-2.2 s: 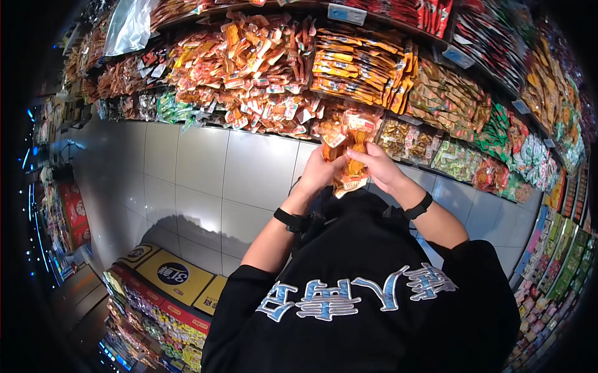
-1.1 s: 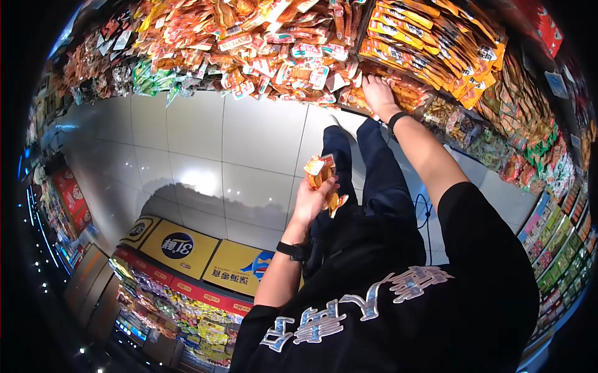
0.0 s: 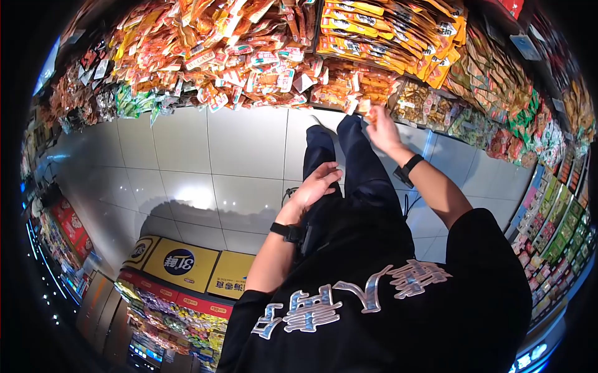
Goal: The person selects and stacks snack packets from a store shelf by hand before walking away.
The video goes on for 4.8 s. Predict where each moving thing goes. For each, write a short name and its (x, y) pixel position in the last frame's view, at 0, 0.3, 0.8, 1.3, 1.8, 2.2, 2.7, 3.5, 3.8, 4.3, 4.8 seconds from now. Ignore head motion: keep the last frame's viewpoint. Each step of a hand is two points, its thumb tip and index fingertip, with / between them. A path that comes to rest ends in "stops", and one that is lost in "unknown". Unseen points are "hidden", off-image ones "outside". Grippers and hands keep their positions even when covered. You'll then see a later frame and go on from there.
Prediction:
small bunch of orange snack packets: (372, 112) (374, 93) stops
left hand: (339, 171)/(340, 165) (320, 176)/(323, 173) (323, 178)/(325, 175) unknown
right hand: (370, 126)/(374, 110) (377, 103)/(371, 86) (367, 104)/(364, 89) (372, 106)/(369, 80) (389, 101)/(386, 95) (392, 93)/(390, 90) (385, 85)/(385, 81) (348, 114)/(345, 107) (370, 126)/(369, 115) (376, 122)/(379, 108) (411, 147)/(412, 146)

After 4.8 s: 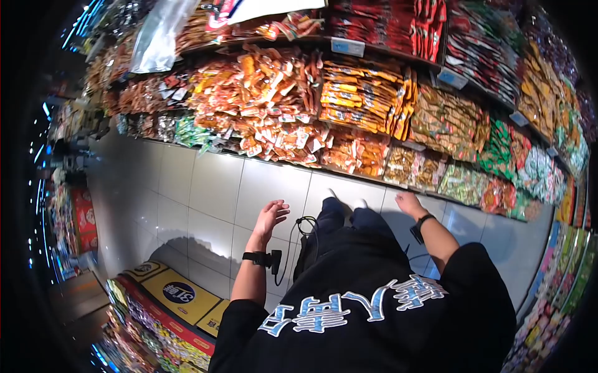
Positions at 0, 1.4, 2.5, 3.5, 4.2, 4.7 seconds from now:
bunch of orange snack packets: hidden hidden (237, 66) (248, 67) (218, 71) (219, 102)
left hand: (279, 203)/(284, 201) (246, 275)/(249, 274) (196, 189)/(200, 191) (191, 167)/(195, 169) (195, 138)/(200, 137) (214, 98)/(223, 91)
right hand: (395, 198)/(397, 198) (272, 128)/(277, 123) (237, 77)/(249, 48) (254, 70)/(251, 55) (216, 85)/(217, 73) (223, 97)/(219, 97)

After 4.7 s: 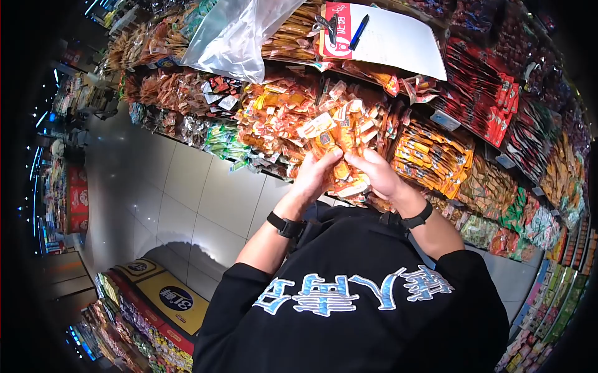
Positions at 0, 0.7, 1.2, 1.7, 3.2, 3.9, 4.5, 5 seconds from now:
bunch of orange snack packets: (336, 154) (299, 160) (253, 154) (246, 145) (356, 183) (310, 260) (334, 276) (353, 269)
orange snack packet: hidden hidden hidden hidden hidden (371, 243) (402, 196) (397, 194)
left hand: (337, 150)/(342, 141) (304, 156)/(310, 149) (256, 150)/(262, 145) (249, 141)/(254, 138) (345, 174)/(354, 167) (312, 256)/(313, 247) (335, 272)/(332, 266) (357, 263)/(351, 258)
right hand: (349, 153)/(336, 147) (304, 169)/(325, 174) (334, 124)/(349, 98) (336, 118)/(346, 98) (361, 185)/(378, 161) (375, 248)/(376, 237) (401, 197)/(400, 187) (396, 193)/(397, 184)

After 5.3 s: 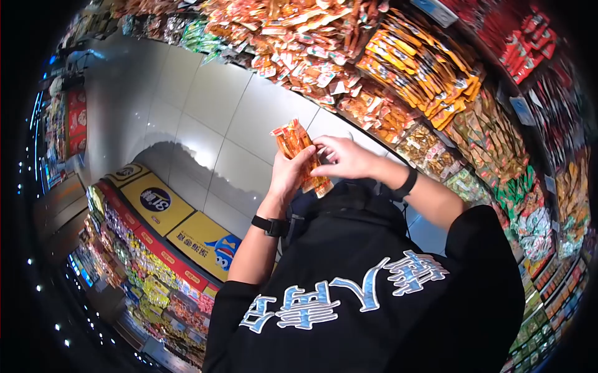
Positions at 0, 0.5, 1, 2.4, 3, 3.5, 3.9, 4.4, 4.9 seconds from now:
bunch of orange snack packets: (301, 157) (314, 154) (302, 165) (288, 173) (289, 174) (301, 169) (302, 163) (286, 175) (283, 176)
orange snack packet: hidden (341, 147) (387, 109) (386, 117) (379, 118) hidden hidden hidden hidden
orange snack packet: hidden hidden hidden hidden hidden hidden (328, 157) (394, 114) (400, 119)
left hand: (311, 147)/(308, 142) (328, 156)/(322, 149) (311, 163)/(309, 159) (296, 171)/(295, 169) (299, 171)/(298, 168) (314, 167)/(312, 156) (312, 167)/(312, 157) (298, 178)/(299, 171) (295, 179)/(295, 172)
right hand: (316, 173)/(314, 146) (338, 150)/(338, 141) (384, 113)/(390, 96) (382, 109)/(382, 117) (377, 109)/(373, 114) (314, 161)/(307, 156) (320, 152)/(318, 144) (396, 117)/(398, 106) (401, 117)/(408, 112)

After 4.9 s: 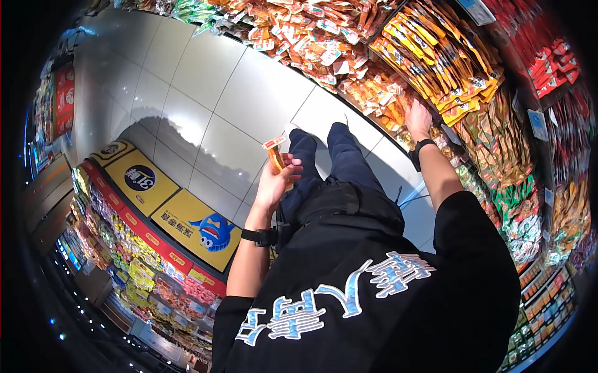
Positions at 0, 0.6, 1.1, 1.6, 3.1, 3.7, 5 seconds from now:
bunch of orange snack packets: (278, 161) (278, 160) (279, 161) (280, 162) (276, 160) (303, 149) (373, 94)
left hand: (292, 166)/(292, 158) (291, 164)/(291, 156) (293, 165)/(293, 158) (292, 165)/(293, 159) (288, 162)/(291, 154) (299, 135)/(309, 124) (266, 150)/(274, 146)
right hand: (407, 106)/(414, 102) (383, 135)/(384, 133) (393, 124)/(396, 117) (391, 125)/(394, 122) (379, 126)/(382, 126) (316, 159)/(317, 152) (373, 95)/(374, 86)

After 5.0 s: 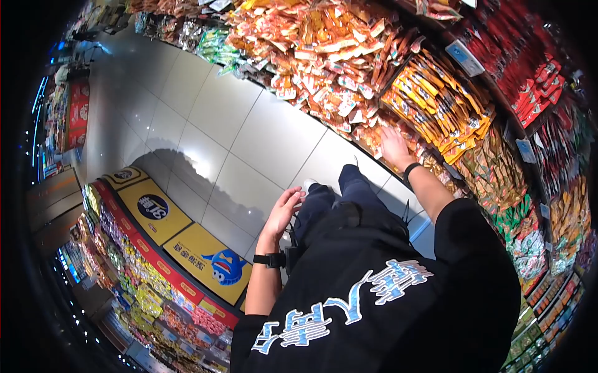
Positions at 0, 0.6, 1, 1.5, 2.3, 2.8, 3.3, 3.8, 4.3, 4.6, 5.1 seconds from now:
stack of red-orange snack packets: hidden hidden hidden (336, 19) (338, 16) (206, 69) (159, 190) (199, 225) (355, 272) (359, 266) (317, 226)
yellow-orange snack packet: hidden hidden hidden hidden hidden hidden (165, 185) (222, 239) (378, 281) (400, 256) (398, 153)
left hand: (296, 193)/(302, 189) (221, 124)/(231, 121) (184, 110)/(195, 107) (182, 110)/(192, 108) (224, 98)/(234, 95) (191, 116)/(207, 92) (158, 192)/(173, 178) (204, 235)/(212, 216) (359, 282)/(367, 268) (363, 274)/(367, 261) (325, 235)/(325, 219)
right hand: (384, 141)/(384, 133) (307, 92)/(309, 82) (301, 33)/(318, 8) (331, 26)/outside (332, 24)/outside (202, 93)/(205, 67) (159, 197)/(160, 170) (211, 240)/(211, 217) (372, 285)/(378, 266) (396, 262)/(404, 244) (402, 162)/(405, 150)

